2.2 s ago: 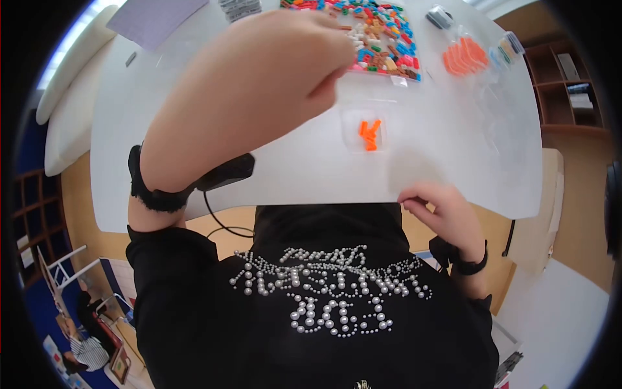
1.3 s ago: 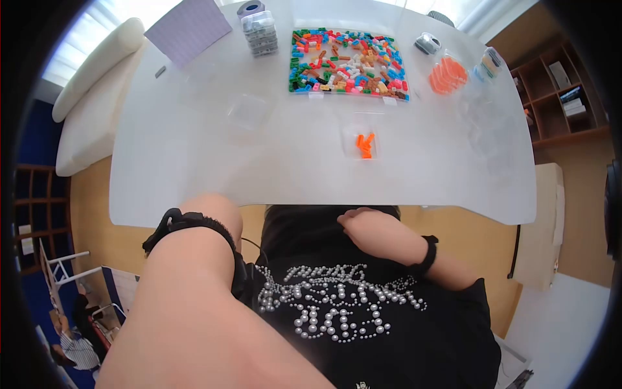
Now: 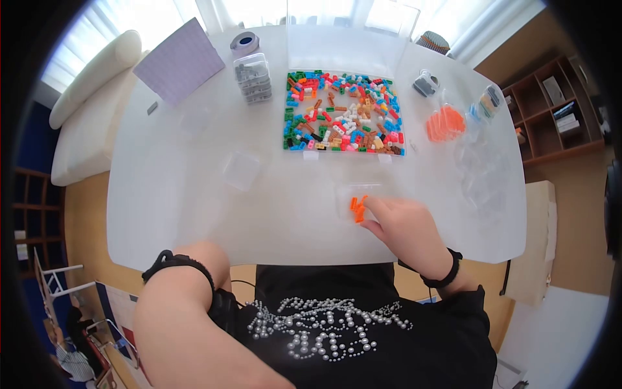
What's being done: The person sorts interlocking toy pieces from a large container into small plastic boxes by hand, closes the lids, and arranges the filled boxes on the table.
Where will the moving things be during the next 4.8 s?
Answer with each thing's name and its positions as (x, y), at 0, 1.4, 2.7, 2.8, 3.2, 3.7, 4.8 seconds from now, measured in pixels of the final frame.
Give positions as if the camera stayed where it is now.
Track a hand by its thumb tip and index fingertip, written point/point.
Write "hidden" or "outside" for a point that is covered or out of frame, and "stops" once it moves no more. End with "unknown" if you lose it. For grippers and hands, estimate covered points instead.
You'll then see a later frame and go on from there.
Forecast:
orange toy brick: hidden hidden (358, 108) (360, 161) hidden hidden hidden
left hand: outside (349, 103)/(347, 99) (350, 113)/(347, 106) (346, 163)/(354, 155) (339, 221)/(344, 218) (313, 213)/(315, 210) (302, 94)/(299, 92)
right hand: (371, 222)/(374, 209) (385, 99)/(381, 96) (379, 105)/(377, 105) (375, 111)/(372, 110) (376, 111)/(374, 107) (375, 238)/(372, 231) (351, 80)/(348, 80)

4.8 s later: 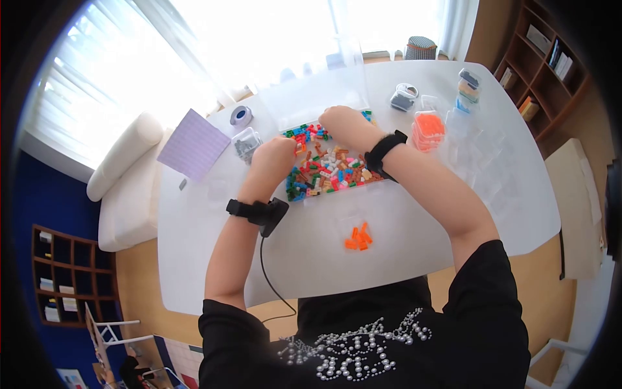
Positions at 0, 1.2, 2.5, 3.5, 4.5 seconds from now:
bunch of orange toy bricks: hidden hidden (350, 148) (387, 181) (386, 179)
bunch of orange toy bricks: hidden hidden hidden (303, 152) (345, 241)
left hand: (292, 151)/(291, 150) (294, 153)/(293, 153) (293, 138)/(287, 137) (306, 144)/(305, 146) (329, 245)/(336, 239)
right hand: (331, 125)/(329, 126) (334, 139)/(330, 137) (352, 150)/(349, 151) (388, 182)/(383, 181) (389, 178)/(383, 178)

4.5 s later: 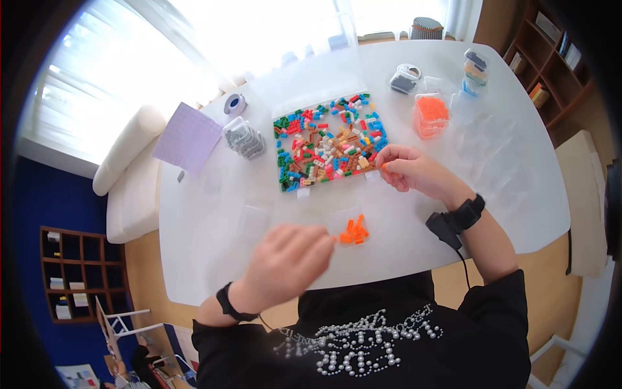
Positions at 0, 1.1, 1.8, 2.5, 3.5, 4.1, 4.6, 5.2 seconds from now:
small clear box of orange bricks: (354, 231) (354, 231) (354, 231) (354, 231) (347, 226) (346, 226) (432, 105) (434, 105)
left hand: (317, 242)/(323, 237) (306, 226)/(305, 222) (325, 249)/(338, 230) (326, 247)/(337, 231) (318, 233)/(318, 222) (319, 236)/(323, 221) (320, 237)/(323, 224) (320, 238)/(323, 226)
right hand: (386, 167)/(380, 168) (370, 239)/(355, 230) (345, 161)/(344, 163) (352, 159)/(354, 153) (364, 247)/(351, 236) (352, 243)/(332, 216) (439, 114)/(420, 73) (482, 134)/(477, 114)

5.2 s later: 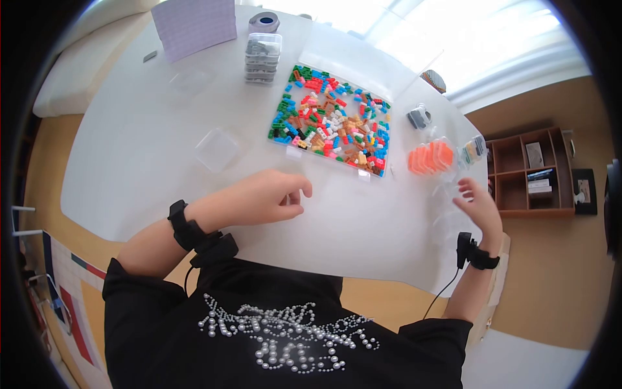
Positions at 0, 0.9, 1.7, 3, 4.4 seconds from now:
small clear box of black bricks: (479, 146) (486, 155) (362, 213) stops
small clear box of black bricks: (419, 118) (419, 118) (419, 118) (420, 116) (410, 218)
right hand: (458, 197)/(462, 181) (480, 158)/(493, 148) (420, 118)/(426, 99) (421, 124)/(423, 108) (364, 238)/(369, 203)

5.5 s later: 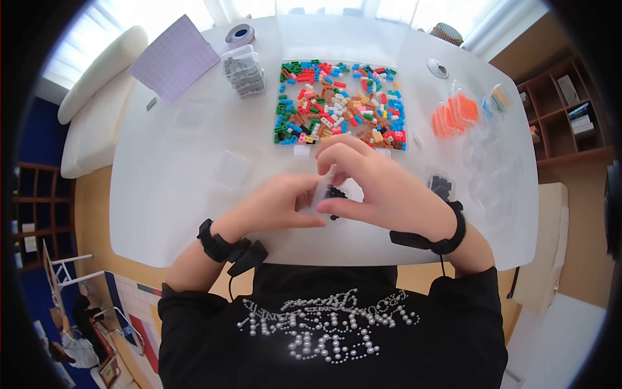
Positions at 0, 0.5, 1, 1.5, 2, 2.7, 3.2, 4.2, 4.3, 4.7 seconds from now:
left hand: (319, 226)/(328, 190) (311, 216)/(319, 151) (273, 116)/(278, 107) (274, 129)/(274, 125) (279, 129)/(281, 124) (293, 130)/(298, 121) (294, 133)/(293, 128) (285, 114)/(290, 108) (280, 112)/(286, 103) (324, 229)/(320, 230)
right hand: (329, 198)/(328, 170) (346, 203)/(323, 202) (396, 127)/(389, 124) (385, 126)/(384, 122) (359, 112)/(359, 107) (316, 123)/(319, 117) (320, 134)/(319, 134) (309, 142)/(315, 135) stops

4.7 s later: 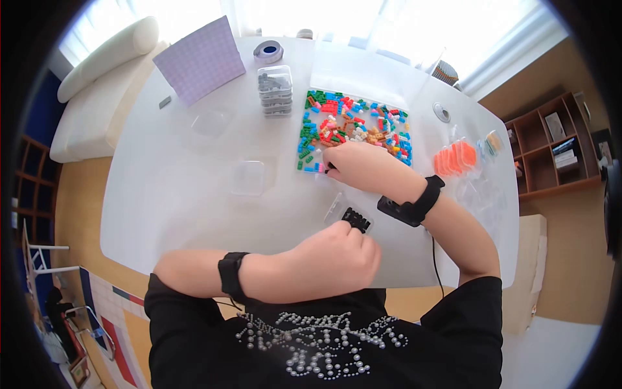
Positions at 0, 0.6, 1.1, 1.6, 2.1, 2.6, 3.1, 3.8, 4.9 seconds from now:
small clear box of black bricks: (355, 221) (355, 221) (355, 221) (355, 221) (355, 221) (355, 221) (355, 221) (355, 221) (350, 248)
bunch of black toy bricks: (330, 167) (375, 211) hidden hidden hidden hidden hidden hidden hidden
black toy brick: hidden hidden hidden hidden hidden (385, 110) (382, 114) (373, 196) hidden
left hand: (348, 253)/(346, 253) (340, 200)/(347, 189) (325, 181)/(330, 167) (319, 191)/(322, 175) (312, 193)/(313, 177) (310, 197)/(310, 179) (315, 203)/(313, 185) (332, 231)/(313, 219) (341, 252)/(347, 247)
right hand: (331, 172)/(335, 165) (371, 215)/(378, 208) (386, 209)/(384, 196) (399, 110)/(397, 106) (395, 119)/(395, 116) (388, 111)/(386, 105) (387, 114)/(385, 109) (381, 199)/(381, 189) (365, 275)/(377, 247)

